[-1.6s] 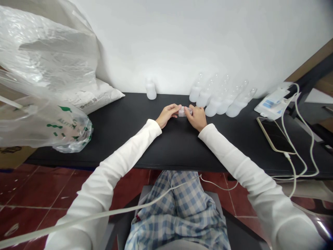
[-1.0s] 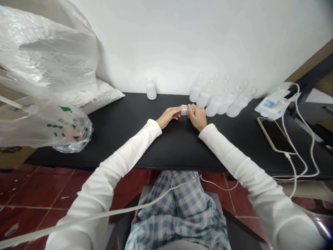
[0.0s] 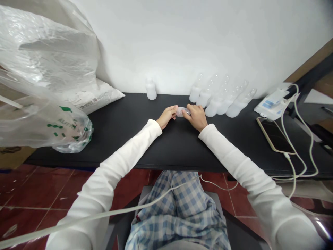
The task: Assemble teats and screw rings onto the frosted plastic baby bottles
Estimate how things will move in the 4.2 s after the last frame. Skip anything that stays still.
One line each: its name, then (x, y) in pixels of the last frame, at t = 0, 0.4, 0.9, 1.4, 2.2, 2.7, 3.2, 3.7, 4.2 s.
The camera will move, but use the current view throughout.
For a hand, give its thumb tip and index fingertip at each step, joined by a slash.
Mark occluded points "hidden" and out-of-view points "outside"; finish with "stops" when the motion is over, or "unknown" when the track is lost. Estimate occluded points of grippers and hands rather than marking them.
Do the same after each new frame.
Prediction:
translucent screw ring: (179, 112) (184, 110) (184, 111) (182, 109) (180, 108) (180, 108) (185, 109) (185, 109) (183, 107)
left hand: (182, 104)/(175, 113) (184, 113)/(185, 113) (183, 113)/(185, 113) (181, 113)/(180, 114) (178, 114)/(178, 112) (177, 114)/(179, 111) (183, 113)/(184, 113) (182, 113)/(183, 113) (181, 111)/(180, 111)
right hand: (181, 109)/(185, 113) (190, 101)/(191, 116) (190, 101)/(192, 116) (184, 105)/(190, 114) (181, 109)/(185, 110) (181, 111)/(185, 108) (191, 101)/(190, 110) (191, 101)/(190, 113) (185, 104)/(190, 111)

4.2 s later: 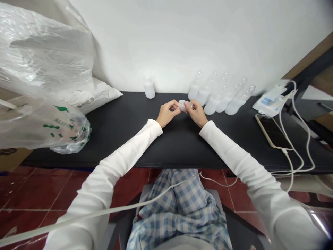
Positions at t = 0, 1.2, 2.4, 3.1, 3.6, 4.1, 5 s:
translucent screw ring: (182, 106) (187, 106) (181, 103) (180, 103) (181, 104) (176, 105) (174, 108)
left hand: (179, 110)/(179, 109) (182, 112)/(184, 110) (178, 105)/(179, 103) (179, 101)/(180, 103) (181, 105)/(179, 109) (177, 99)/(172, 108) (174, 100)/(171, 108)
right hand: (184, 102)/(189, 109) (193, 99)/(190, 105) (181, 106)/(185, 101) (182, 109)/(184, 102) (186, 101)/(186, 105) (179, 110)/(178, 103) (187, 109)/(189, 98)

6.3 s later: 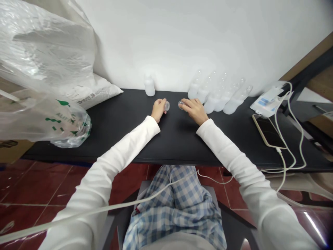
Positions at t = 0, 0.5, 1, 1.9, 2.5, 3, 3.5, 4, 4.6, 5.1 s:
translucent screw ring: (166, 106) (167, 105) (155, 104) stops
frosted plastic baby bottle: (211, 104) (211, 104) (211, 104) (206, 105) (194, 107) (182, 108) (171, 106) (165, 103) (165, 102) (141, 89)
translucent screw ring: hidden hidden hidden hidden (207, 103) (195, 105) (185, 108) (177, 104) (176, 105) (187, 98)
clear bottle cap: hidden hidden hidden hidden (214, 103) (201, 104) (190, 107) (183, 105) (183, 106) (193, 101)
left hand: (165, 99)/(164, 104) (163, 99)/(162, 106) (157, 101)/(159, 99) (176, 112)/(180, 109) (173, 111)/(177, 107) (181, 113)/(179, 101) (169, 97)/(167, 101) (160, 91)/(162, 99) (161, 90)/(161, 98) (128, 86)/(135, 87)
right hand: (184, 105)/(179, 106) (181, 107)/(175, 103) (212, 91)/(210, 82) (218, 86)/(215, 90) (213, 94)/(207, 95) (209, 92)/(204, 99) (190, 96)/(189, 108) (180, 109)/(175, 107) (178, 109)/(179, 103) (189, 103)/(190, 95)

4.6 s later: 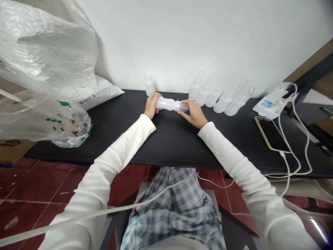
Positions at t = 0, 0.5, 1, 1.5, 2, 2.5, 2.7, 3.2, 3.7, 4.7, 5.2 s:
frosted plastic baby bottle: (165, 103) (142, 90) (140, 90) (142, 88) stops
translucent screw ring: (177, 106) (187, 99) (184, 100) (185, 102) (182, 105) (179, 106) (177, 107) (180, 106) (184, 108) (182, 107) (179, 106)
clear bottle cap: (184, 107) (193, 102) (190, 102) (192, 102) (190, 105) (186, 106) (184, 108) (186, 106) (189, 108) (187, 108) (186, 106)
left hand: (161, 91)/(162, 99) (129, 87)/(136, 88) (144, 96)/(137, 91) (145, 94)/(138, 87) (179, 102)/(180, 106) (177, 104)/(175, 108) (175, 106)/(172, 108) (179, 102)/(176, 109) (184, 107)/(181, 110) (180, 111)/(177, 110) (177, 110)/(176, 109)
right hand: (178, 110)/(180, 104) (190, 104)/(191, 97) (183, 105)/(189, 97) (184, 105)/(193, 98) (183, 104)/(189, 101) (179, 106)/(184, 106) (178, 108)/(182, 108) (185, 102)/(186, 107) (192, 97)/(190, 114) (183, 102)/(189, 112) (181, 108)/(186, 107)

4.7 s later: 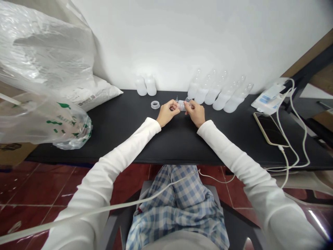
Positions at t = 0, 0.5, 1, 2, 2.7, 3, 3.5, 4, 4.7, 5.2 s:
translucent screw ring: (181, 106) (179, 104) (174, 106) (170, 104) (174, 103) (175, 104) (156, 97) (149, 97) (155, 98) hidden
clear silicone teat: hidden hidden hidden (175, 103) (178, 104) (178, 105) (180, 105) (182, 99) (180, 107) (180, 107)
clear bottle cap: (187, 106) (186, 104) (187, 102) (190, 98) hidden hidden hidden hidden hidden hidden
left hand: (179, 109)/(177, 108) (176, 108)/(176, 107) (174, 100)/(170, 106) (168, 93)/(166, 106) (176, 99)/(172, 106) (176, 97)/(170, 107) (155, 84)/(153, 99) (149, 84)/(146, 95) (160, 94)/(157, 99) (169, 110)/(165, 111)
right hand: (183, 100)/(189, 110) (181, 107)/(185, 106) (179, 112)/(177, 115) (188, 99)/(187, 92) (177, 107)/(179, 107) (178, 107)/(180, 111) (181, 110)/(178, 105) (184, 101)/(181, 96) (185, 105)/(178, 105) (183, 104)/(179, 103)

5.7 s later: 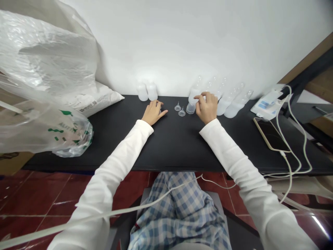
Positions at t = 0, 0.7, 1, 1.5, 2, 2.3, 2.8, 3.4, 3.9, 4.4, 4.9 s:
frosted plastic baby bottle: (202, 101) (202, 101) (203, 108) (190, 110) (178, 111) (170, 107) (173, 107) (142, 91) (145, 96) (151, 96) (151, 96)
clear cap with ring and teat: hidden hidden (214, 95) (203, 102) (192, 110) (187, 104) (189, 107) (192, 100) (189, 103) (186, 109) (185, 110)
left hand: (166, 111)/(163, 106) (169, 106)/(168, 102) (163, 111)/(165, 109) (181, 117)/(175, 100) (171, 100)/(172, 109) (164, 99)/(167, 110) (164, 94)/(166, 105) (143, 91)/(134, 90) (150, 104)/(142, 98) (163, 100)/(164, 101) (183, 108)/(179, 114)
right hand: (198, 101)/(193, 98) (207, 93)/(210, 86) (209, 90)/(212, 89) unknown

